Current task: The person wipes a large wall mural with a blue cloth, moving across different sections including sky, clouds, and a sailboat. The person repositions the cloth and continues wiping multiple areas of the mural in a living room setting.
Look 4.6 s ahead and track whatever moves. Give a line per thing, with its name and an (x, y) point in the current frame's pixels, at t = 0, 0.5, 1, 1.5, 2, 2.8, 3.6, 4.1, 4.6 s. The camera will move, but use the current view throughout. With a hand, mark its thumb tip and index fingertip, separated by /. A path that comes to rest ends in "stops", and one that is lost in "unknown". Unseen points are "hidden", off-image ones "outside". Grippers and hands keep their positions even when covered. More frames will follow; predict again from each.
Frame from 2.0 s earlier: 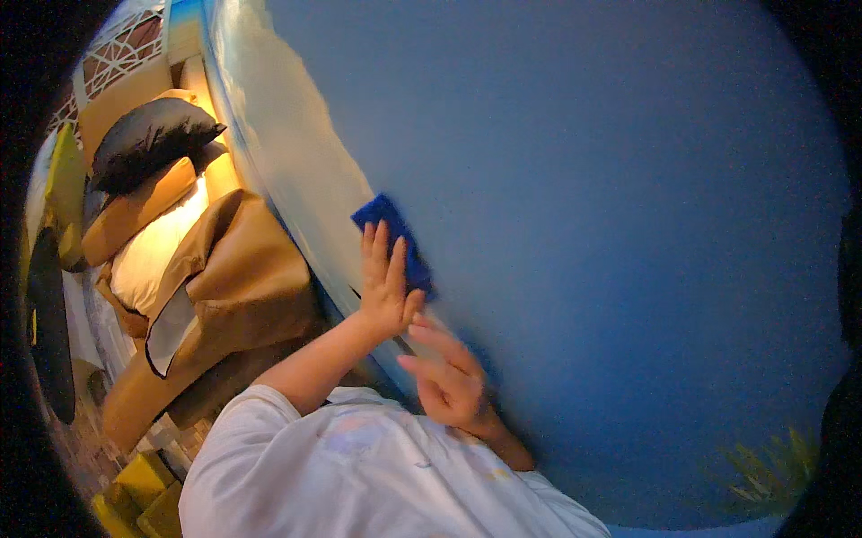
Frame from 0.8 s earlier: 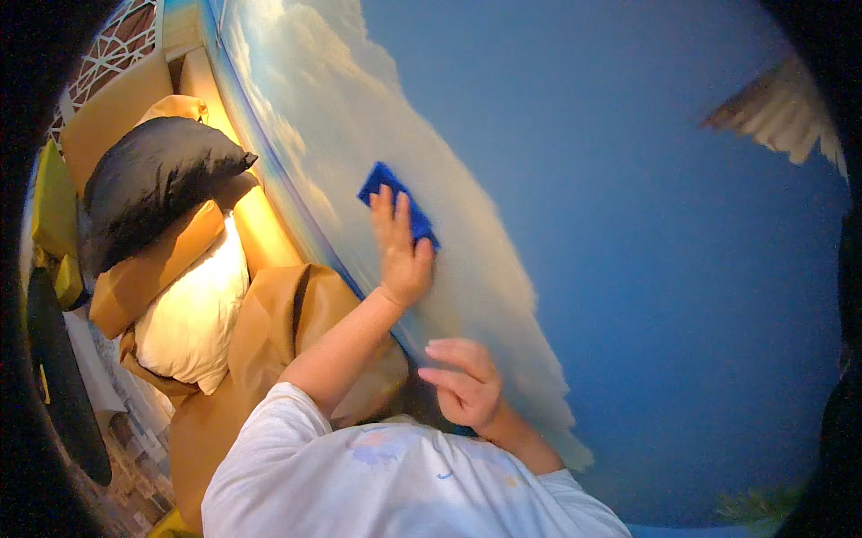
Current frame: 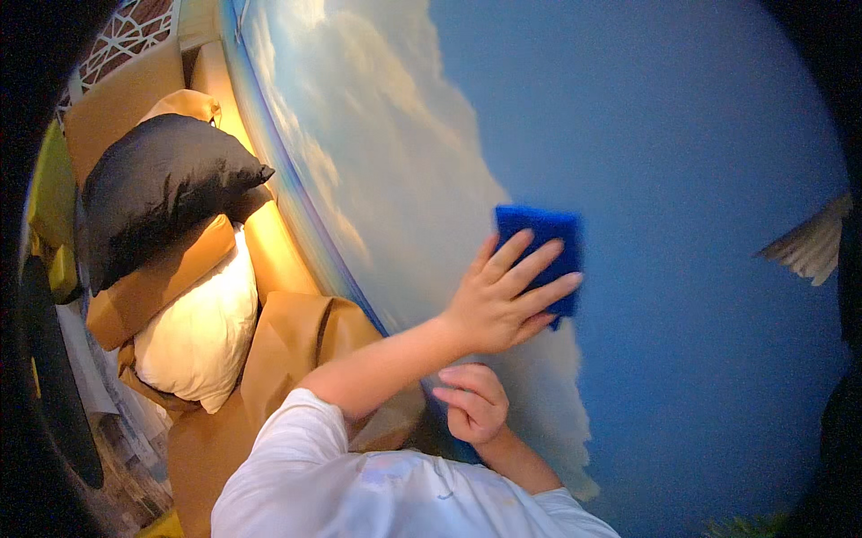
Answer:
blue cleaning cloth: (540, 260) (338, 246) (425, 194) (328, 251) (401, 267) (377, 446) outside outside outside
left hand: (544, 310)/(570, 271) (348, 237)/(333, 233) (466, 245)/(451, 184) (335, 239)/(324, 239) (425, 297)/(417, 265) (355, 472)/(363, 439) outside outside outside
right hand: (452, 392)/(437, 389) (415, 377)/(403, 370) (401, 366)/(388, 359) (405, 380)/(393, 373) (416, 389)/(404, 384) (392, 424)/(383, 409) outside outside outside

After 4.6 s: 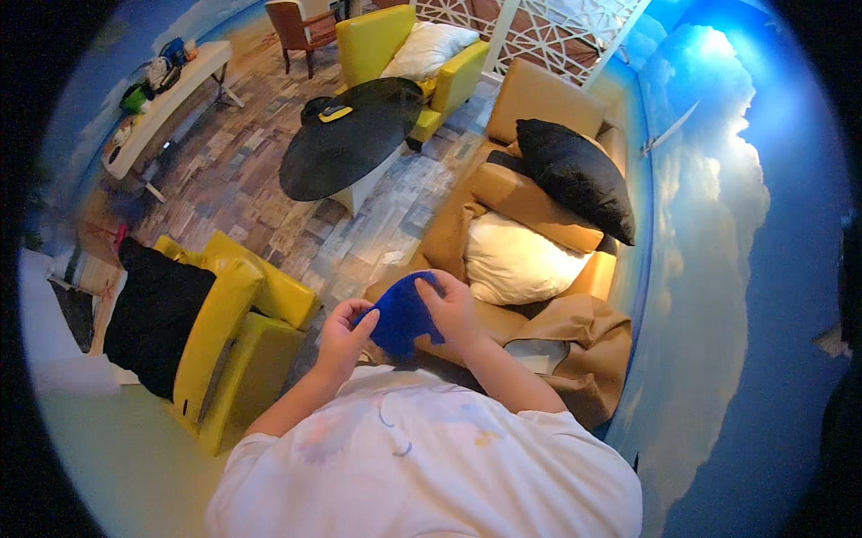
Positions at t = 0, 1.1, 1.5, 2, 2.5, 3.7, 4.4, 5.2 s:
blue cleaning cloth: (404, 313) (217, 231) (212, 201) (334, 114) (398, 85) (512, 42) (547, 37) (549, 37)
left hand: (373, 312)/(372, 309) (213, 229)/(217, 224) (203, 201)/(207, 198) (326, 112)/(328, 104) (397, 76)/(396, 75) (510, 40)/(510, 37) (538, 37)/(541, 39) (551, 36)/(556, 39)
right hand: (417, 284)/(415, 281) (217, 234)/(210, 219) (223, 211)/(207, 195) (338, 123)/(335, 104) (406, 81)/(409, 83) (516, 40)/(516, 41) (553, 34)/(552, 36) (550, 34)/(552, 38)

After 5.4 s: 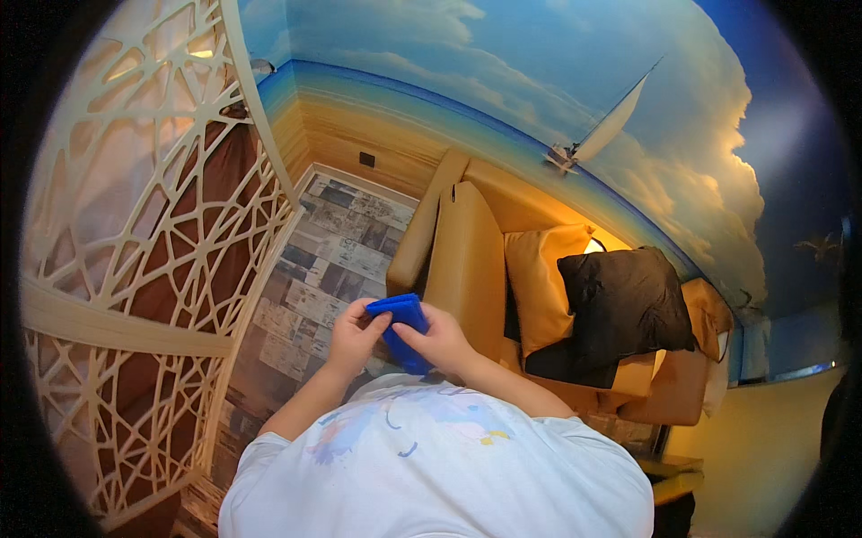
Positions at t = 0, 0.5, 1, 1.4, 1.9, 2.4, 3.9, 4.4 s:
blue cleaning cloth: (403, 330) (387, 306) (339, 221) (283, 162) (365, 107) (482, 38) (566, 25) (621, 121)
left hand: (390, 314)/(388, 307) (368, 288)/(372, 279) (315, 204)/(324, 205) (267, 151)/(275, 150) (339, 98)/(344, 98) (396, 61)/(400, 61) (500, 39)/(503, 35) (541, 71)/(547, 73)
right hand: (396, 328)/(395, 316) (386, 295)/(384, 286) (337, 211)/(339, 209) (278, 151)/(283, 151) (373, 96)/(375, 98) (482, 36)/(489, 34) (534, 15)/(569, 19) (619, 112)/(627, 131)

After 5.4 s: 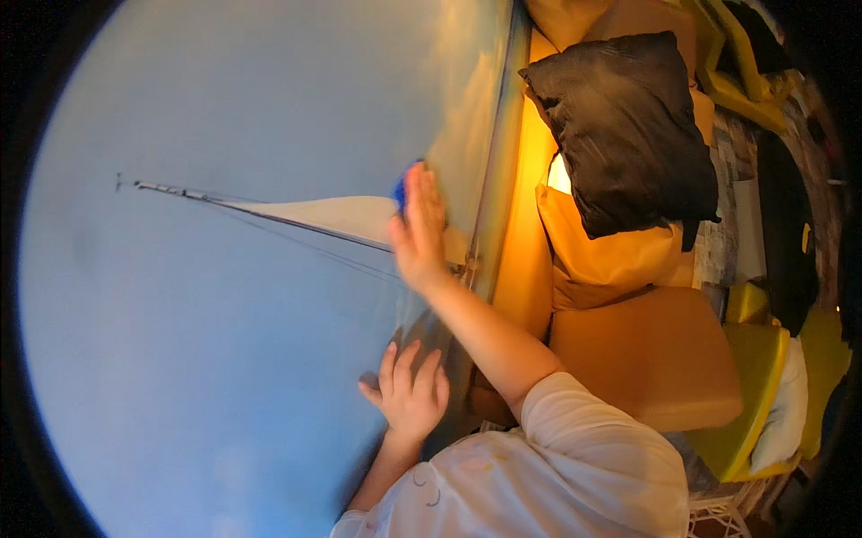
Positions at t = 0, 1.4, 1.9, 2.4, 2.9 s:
blue cleaning cloth: (408, 192) (460, 258) (330, 387) (329, 404) (436, 330)
left hand: (437, 368)/(433, 355) (421, 422)/(422, 424) (390, 470)/(389, 472) (383, 490)/(383, 493) (371, 484)/(374, 482)
right hand: (391, 218)/(413, 171) (452, 266)/(467, 247) (321, 439)/(297, 399) (312, 449)/(298, 404) (422, 337)/(446, 318)

